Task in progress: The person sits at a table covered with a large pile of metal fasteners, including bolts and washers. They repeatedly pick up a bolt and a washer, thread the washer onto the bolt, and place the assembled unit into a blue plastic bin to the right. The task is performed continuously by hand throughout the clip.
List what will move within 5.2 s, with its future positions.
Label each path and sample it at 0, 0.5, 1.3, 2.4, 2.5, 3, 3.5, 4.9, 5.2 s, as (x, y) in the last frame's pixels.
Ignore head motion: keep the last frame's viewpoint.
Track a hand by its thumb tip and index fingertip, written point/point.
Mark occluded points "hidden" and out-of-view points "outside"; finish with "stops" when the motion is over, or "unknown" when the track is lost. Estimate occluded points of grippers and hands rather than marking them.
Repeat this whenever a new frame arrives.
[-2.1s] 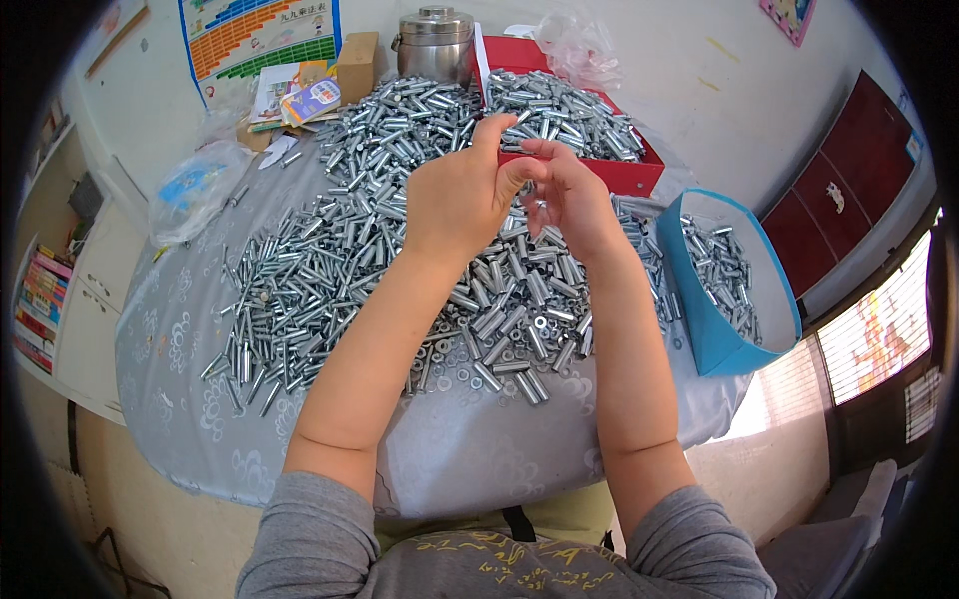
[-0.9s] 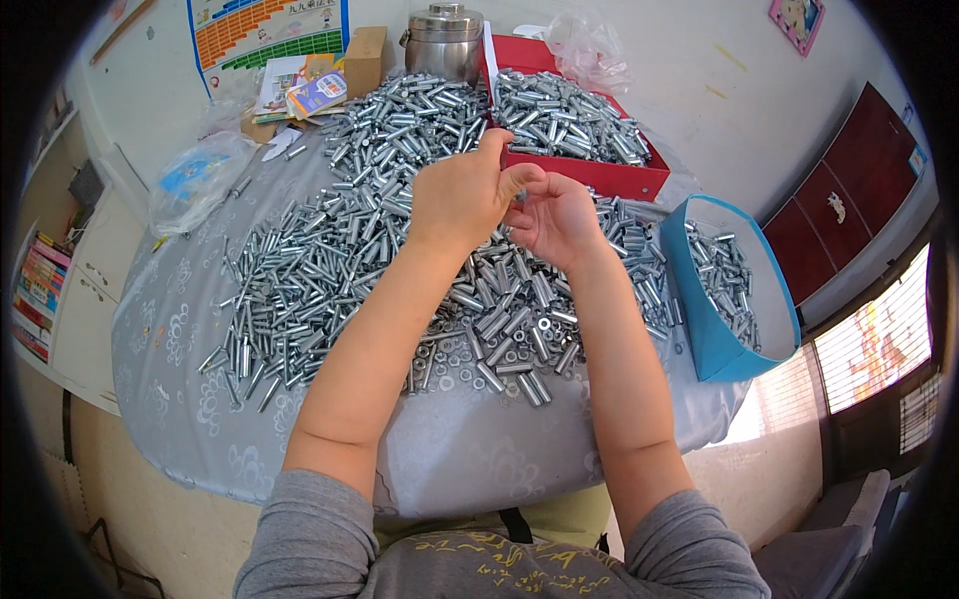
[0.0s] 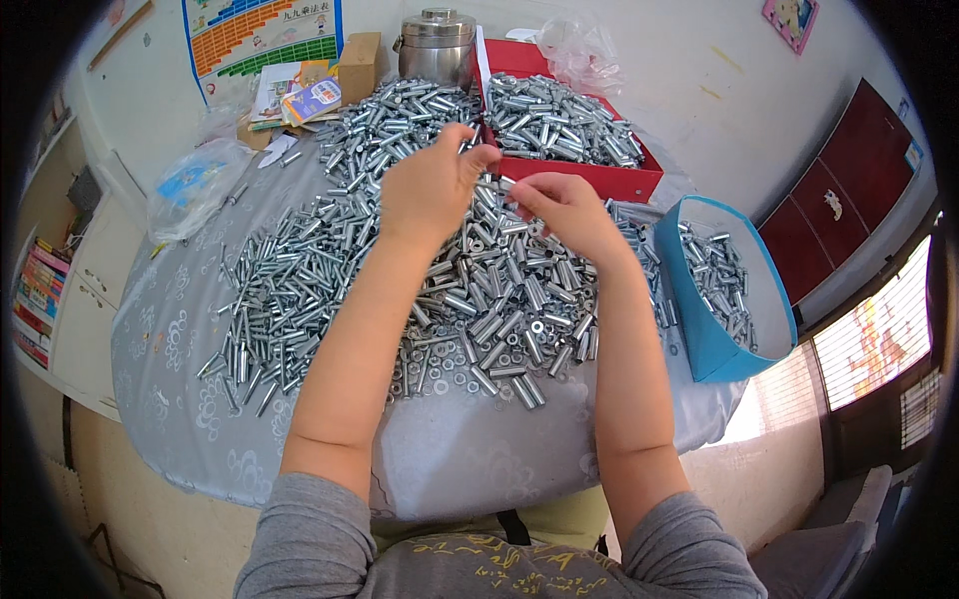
left hand: (496, 149)/(466, 139) (513, 163)/(462, 144) (745, 191)/(712, 200) (523, 138)/(477, 126) (522, 137)/(477, 128) (521, 138)/(483, 133) (531, 146)/(486, 135) (524, 155)/(482, 149) (521, 155)/(479, 150)
right hand: (516, 199)/(513, 203) (728, 234)/(732, 234) (688, 229)/(693, 229) (504, 162)/(488, 166) (505, 161)/(487, 167) (515, 151)/(488, 169) (512, 157)/(496, 174) (503, 176)/(491, 192) (504, 172)/(489, 181)

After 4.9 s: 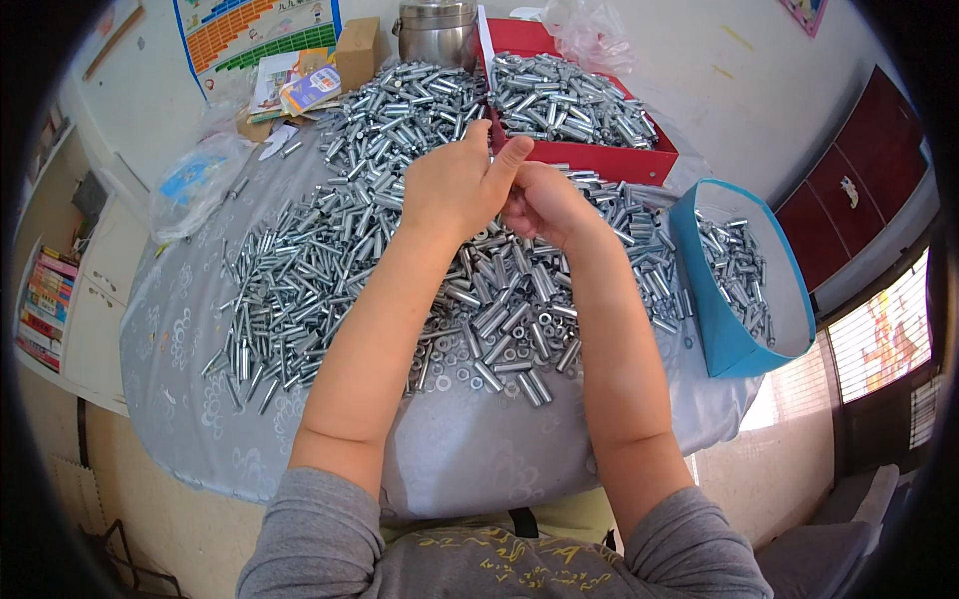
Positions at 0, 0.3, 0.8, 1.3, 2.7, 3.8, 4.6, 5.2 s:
silver expansion bolt: hidden hidden hidden hidden hidden (512, 96) (519, 145) (519, 158)
right hand: (505, 160)/(493, 177) (506, 155)/(491, 165) (487, 163)/(482, 194) (505, 165)/(504, 182) (711, 248)/(700, 227) (529, 103)/(516, 130) (529, 125)/(495, 105) (532, 138)/(514, 119)

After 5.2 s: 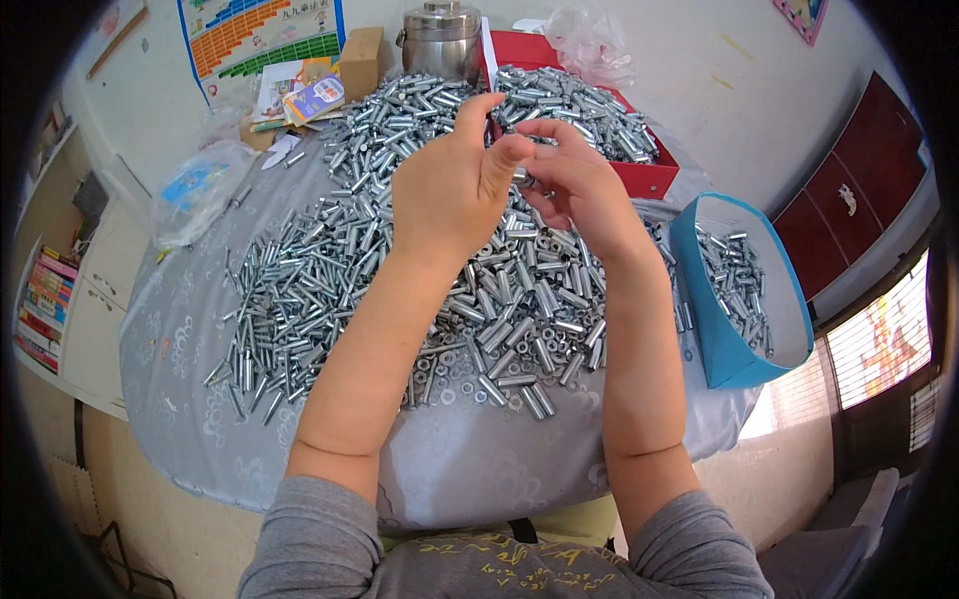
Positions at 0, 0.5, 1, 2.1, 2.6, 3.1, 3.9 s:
left hand: (536, 138)/(491, 105) (533, 136)/(493, 107) (519, 134)/(495, 113) (529, 166)/(486, 159) (726, 226)/(698, 205) (724, 249)/(687, 229) (528, 127)/(590, 164)
right hand: (538, 158)/(519, 137) (541, 147)/(519, 136) (513, 146)/(499, 183) (763, 227)/(766, 218) (731, 254)/(740, 245) (731, 247)/(737, 246) (567, 197)/(569, 186)

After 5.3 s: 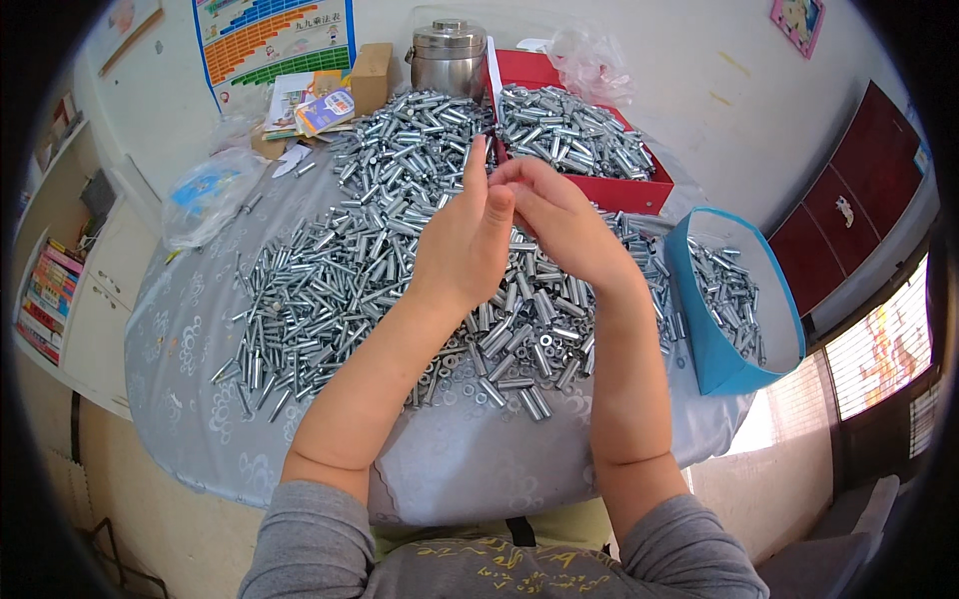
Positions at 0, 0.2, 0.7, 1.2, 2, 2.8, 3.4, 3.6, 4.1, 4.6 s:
left hand: (500, 187)/(470, 146) (509, 190)/(468, 147) (521, 193)/(476, 152) (522, 195)/(471, 155) (526, 195)/(469, 163) (518, 195)/(464, 164) (508, 192)/(451, 166) (494, 179)/(449, 159) (485, 180)/(457, 155) (470, 179)/(445, 180)
right hand: (507, 182)/(491, 188) (509, 197)/(502, 201) (517, 211)/(507, 204) (520, 185)/(517, 185) (513, 198)/(518, 199) (513, 214)/(505, 222) (507, 204)/(505, 216) (540, 199)/(545, 191) (476, 258)/(481, 249) (601, 235)/(621, 224)

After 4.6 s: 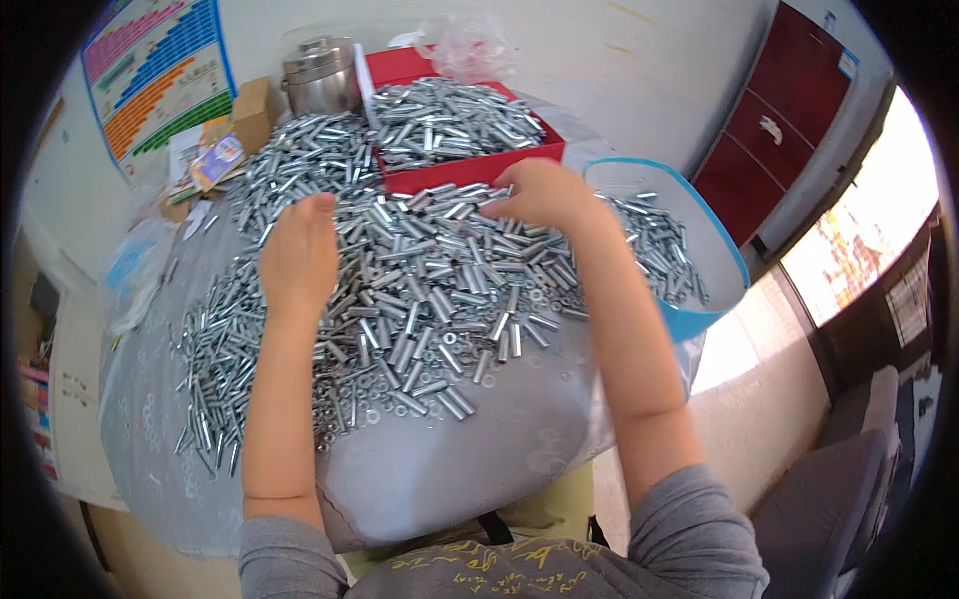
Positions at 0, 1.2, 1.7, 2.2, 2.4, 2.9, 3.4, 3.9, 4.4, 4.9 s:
silver expansion bolt: hidden hidden (372, 175) (339, 191) (348, 210) (363, 217) hidden hidden hidden hidden
left hand: (333, 200)/(319, 205) (387, 224)/(395, 228) (343, 192)/(387, 193) (311, 212)/(335, 173) (347, 230)/(345, 176) (380, 237)/(338, 171) (379, 239)/(335, 172) (387, 237)/(340, 174) stops
right hand: (489, 216)/(512, 199) (610, 184)/(615, 182) (361, 180)/(344, 192) (350, 189)/(373, 204) (354, 207)/(372, 222) (379, 208)/(372, 190) (375, 219)/(367, 204) (374, 237)/(368, 226) (385, 209)/(373, 197) (376, 201)/(358, 224)

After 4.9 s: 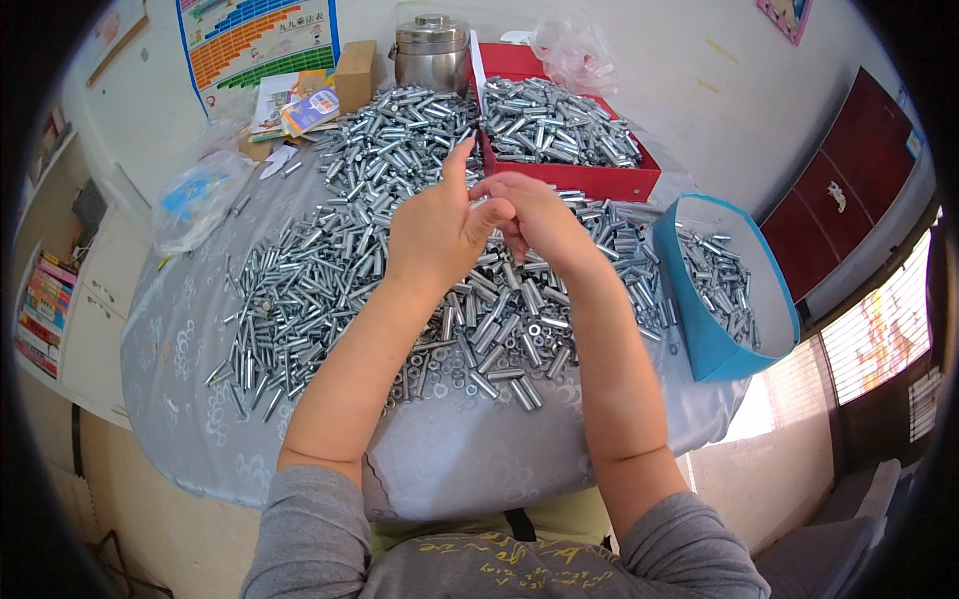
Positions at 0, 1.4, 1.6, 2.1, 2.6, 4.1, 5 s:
silver expansion bolt: hidden hidden hidden hidden hidden (621, 180) (459, 161)
left hand: (522, 211)/(460, 146) (506, 204)/(465, 157) (505, 200)/(453, 163) (470, 185)/(421, 169) (472, 176)/(446, 172) (515, 206)/(496, 185) (413, 133)/(457, 146)
right hand: (500, 182)/(472, 200) (472, 198)/(474, 225) (495, 197)/(500, 220) (526, 216)/(530, 219) (677, 163)/(675, 156) (631, 176)/(615, 174) (455, 172)/(455, 167)

